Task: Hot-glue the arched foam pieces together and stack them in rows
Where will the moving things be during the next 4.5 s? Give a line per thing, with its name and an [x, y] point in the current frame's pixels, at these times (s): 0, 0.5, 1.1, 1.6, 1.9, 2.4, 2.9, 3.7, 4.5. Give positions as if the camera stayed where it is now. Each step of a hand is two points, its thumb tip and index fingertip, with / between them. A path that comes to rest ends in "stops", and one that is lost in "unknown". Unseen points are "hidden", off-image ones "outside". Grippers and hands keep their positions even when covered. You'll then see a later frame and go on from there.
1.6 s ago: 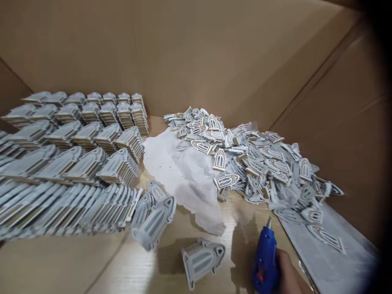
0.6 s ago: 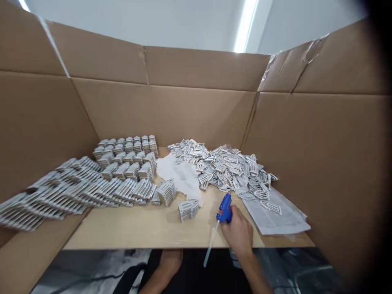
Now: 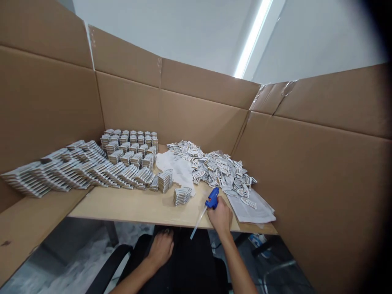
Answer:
blue hot glue gun: [213, 198] [213, 197] [212, 193] [208, 191] [207, 193] [228, 190] [228, 189] [220, 196] [203, 207]
left hand: [170, 242]/[173, 234] [170, 234]/[171, 229] [174, 242]/[176, 240] [183, 213]/[176, 223] [180, 211]/[169, 219] [182, 211]/[171, 219] [176, 205]/[169, 215] [171, 197]/[173, 209] [154, 194]/[189, 203]
right hand: [213, 205]/[215, 203] [212, 202]/[215, 201] [213, 200]/[212, 196] [205, 195]/[208, 193] [208, 199]/[205, 195] [227, 196]/[229, 190] [227, 195]/[231, 190] [217, 205]/[219, 200] [189, 216]/[183, 209]

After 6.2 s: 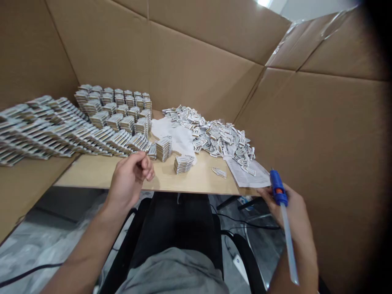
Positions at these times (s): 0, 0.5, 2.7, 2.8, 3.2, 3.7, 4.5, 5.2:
blue hot glue gun: [278, 189] [250, 180] [225, 142] [229, 135] [239, 108] [235, 103] [228, 103] [223, 106]
white and gold arched foam piece: [219, 172] [219, 172] hidden hidden [206, 112] [204, 114] [205, 121] [204, 121]
left hand: [147, 153]/[143, 167] [189, 170]/[181, 188] unknown
right hand: [257, 187]/[266, 191] [242, 182]/[243, 179] [219, 142]/[219, 146] [221, 134]/[220, 139] [225, 105]/[223, 110] [221, 104]/[218, 107] [218, 102]/[217, 106] [214, 105]/[215, 106]

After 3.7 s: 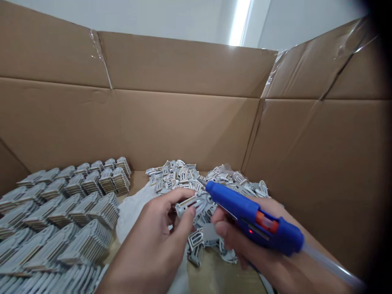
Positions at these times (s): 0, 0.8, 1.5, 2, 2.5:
blue hot glue gun: [254, 219] [237, 211] [226, 211] [252, 222] [261, 247]
white and gold arched foam piece: [195, 206] [199, 217] [199, 212] [204, 214] [211, 221]
left hand: [204, 209]/[201, 197] [206, 219]/[211, 201] [198, 220]/[203, 202] [208, 216]/[212, 217] [218, 222]/[220, 213]
right hand: [219, 228]/[216, 221] [211, 216]/[214, 216] [205, 213]/[210, 209] [218, 214]/[222, 218] [260, 250]/[232, 241]

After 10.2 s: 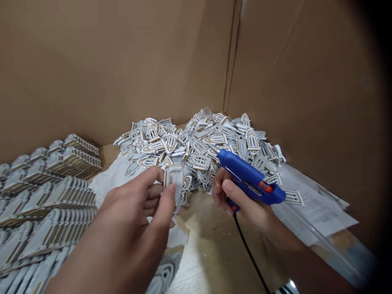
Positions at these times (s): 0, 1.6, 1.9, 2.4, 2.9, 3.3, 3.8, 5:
blue hot glue gun: [248, 178] [237, 186] [238, 198] [229, 195] [225, 193] [223, 190] [224, 200] [235, 201]
white and gold arched foam piece: [174, 181] [215, 205] [213, 236] outside outside outside outside [158, 239]
left hand: [178, 189]/[174, 190] [221, 253]/[178, 204] [225, 253]/[193, 230] outside/[171, 266] outside outside outside [167, 249]/[177, 214]
right hand: [221, 184]/[216, 195] [233, 226]/[228, 202] [233, 255]/[227, 215] [217, 238]/[220, 215] [216, 219]/[219, 207] [210, 212]/[217, 204] [212, 230]/[219, 217] [211, 244]/[228, 225]

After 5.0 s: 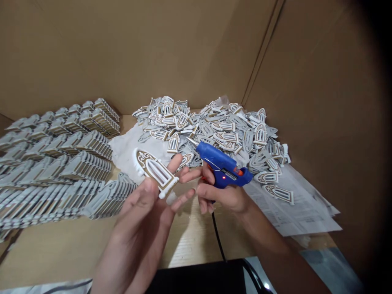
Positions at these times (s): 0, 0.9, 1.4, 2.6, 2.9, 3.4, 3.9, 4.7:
blue hot glue gun: [222, 167] [222, 165] [233, 153] [226, 154] [222, 154] stops
white and gold arched foam piece: [156, 172] [158, 171] [105, 175] [131, 220] [135, 227] [141, 225] stops
left hand: [161, 176]/[173, 165] [167, 177]/[172, 164] [108, 184]/[122, 170] unknown
right hand: [194, 189]/[211, 185] [197, 191]/[213, 183] [214, 166]/[228, 167] [214, 156]/[224, 160] [210, 160]/[220, 162] [210, 160]/[219, 163] stops

